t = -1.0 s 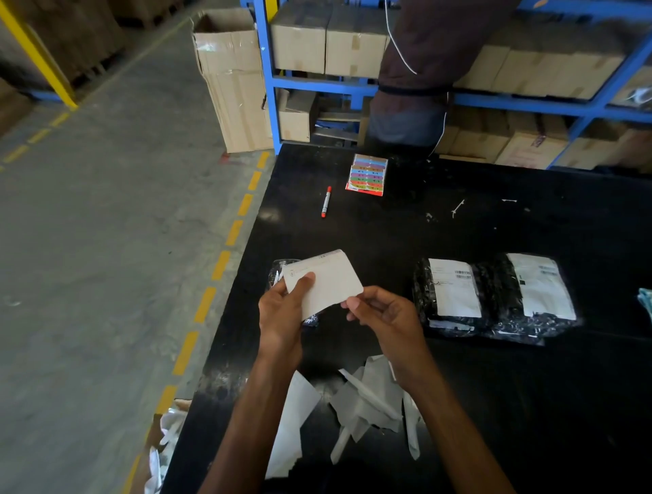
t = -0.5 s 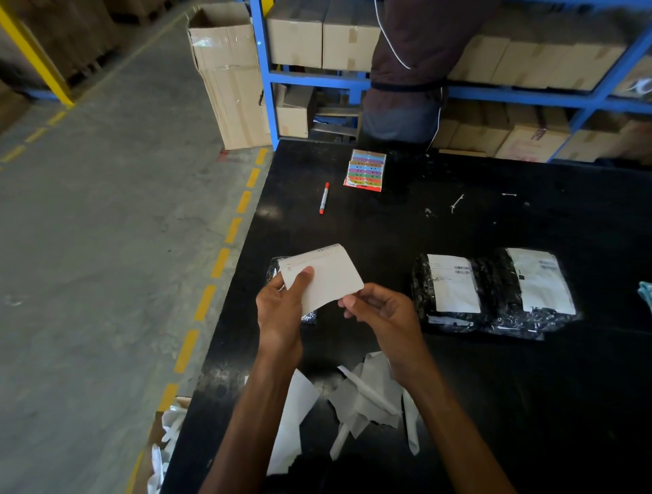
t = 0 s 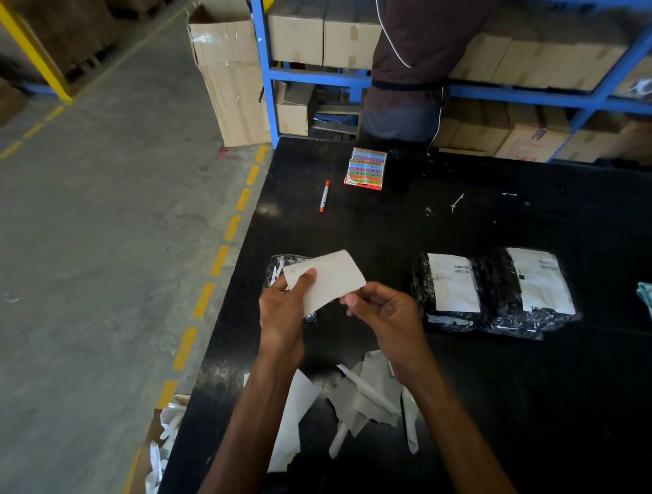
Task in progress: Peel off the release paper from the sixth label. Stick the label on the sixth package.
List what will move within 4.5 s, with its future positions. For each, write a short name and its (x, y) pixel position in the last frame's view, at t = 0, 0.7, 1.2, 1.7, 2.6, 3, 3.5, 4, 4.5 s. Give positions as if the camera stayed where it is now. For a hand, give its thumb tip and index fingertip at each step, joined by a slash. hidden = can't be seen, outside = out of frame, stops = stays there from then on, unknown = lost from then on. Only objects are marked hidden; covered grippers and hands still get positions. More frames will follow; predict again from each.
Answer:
white shipping label: (325, 280) (339, 296) (374, 298) (380, 313) (348, 328) (342, 310) (334, 283) (351, 314) (353, 333)
translucent release paper sheet: hidden hidden hidden hidden hidden (369, 331) (404, 327) (442, 385) (393, 437)
left hand: (310, 271)/(310, 267) (329, 288)/(328, 284) (351, 298)/(323, 277) (357, 303)/(366, 295) (330, 303)/(328, 308) (313, 280)/(310, 284) (282, 250)/(285, 253) (323, 281)/(316, 283) (327, 308)/(321, 307)
right hand: (348, 299)/(344, 294) (362, 294)/(357, 286) (368, 292)/(361, 293) (364, 301)/(369, 302) (365, 328)/(371, 335) (385, 340)/(392, 345) (430, 357)/(435, 365) (395, 391)/(400, 390) (392, 367)/(390, 373)

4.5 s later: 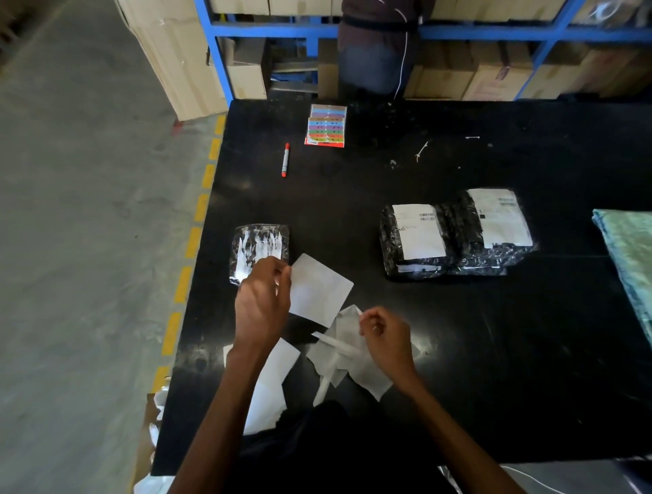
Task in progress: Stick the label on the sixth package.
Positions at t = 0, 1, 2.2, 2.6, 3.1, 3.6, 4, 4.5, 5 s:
white shipping label: (317, 290) (304, 251) (261, 251) (262, 253) (260, 254) (261, 258) (304, 239) (424, 210) (425, 220)
black plastic-wrapped package: (259, 253) (259, 253) (259, 253) (259, 253) (259, 253) (260, 255) (304, 236) (425, 211) (427, 220)
left hand: (288, 269)/(282, 269) (274, 247)/(274, 245) (241, 247)/(238, 249) (245, 248)/(211, 239) (251, 256)/(247, 236) (252, 257)/(231, 250) (291, 245)/(274, 230) (410, 223)/(396, 199) (410, 230)/(390, 212)
right hand: (362, 318)/(361, 323) (320, 242)/(314, 230) (268, 245)/(276, 242) (265, 244)/(284, 238) (266, 262)/(268, 237) (268, 263)/(291, 243) (316, 245)/(338, 221) (440, 213)/(462, 192) (440, 236)/(441, 204)

